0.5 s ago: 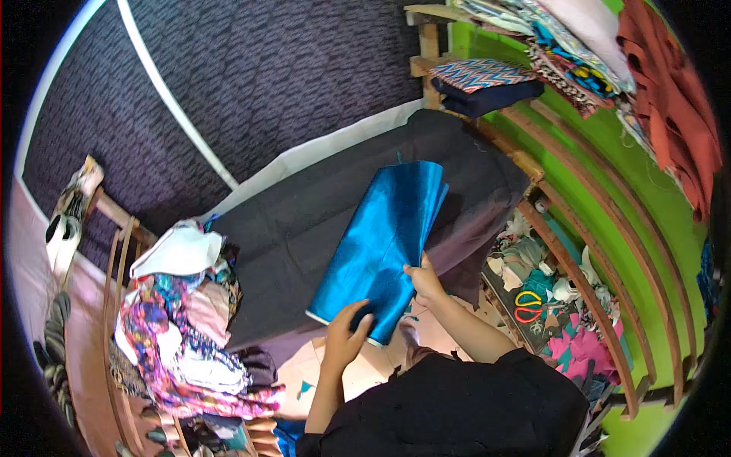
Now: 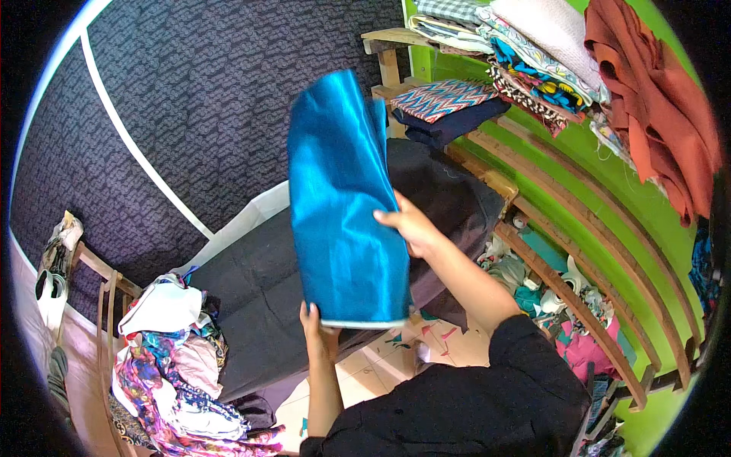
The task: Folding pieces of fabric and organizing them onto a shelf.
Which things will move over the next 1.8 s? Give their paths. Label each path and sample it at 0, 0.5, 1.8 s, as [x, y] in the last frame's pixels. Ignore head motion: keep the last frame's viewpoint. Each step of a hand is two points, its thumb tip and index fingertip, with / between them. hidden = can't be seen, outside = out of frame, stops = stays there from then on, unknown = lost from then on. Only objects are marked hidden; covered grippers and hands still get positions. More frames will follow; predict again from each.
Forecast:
folded shiny blue satin fabric: [346, 206] [418, 131] [431, 91]
left hand: [313, 302]/[311, 294] [370, 173]/[353, 160] [366, 194]/[380, 188]
right hand: [377, 214]/[371, 187] [448, 132]/[444, 119] [427, 67]/[424, 48]

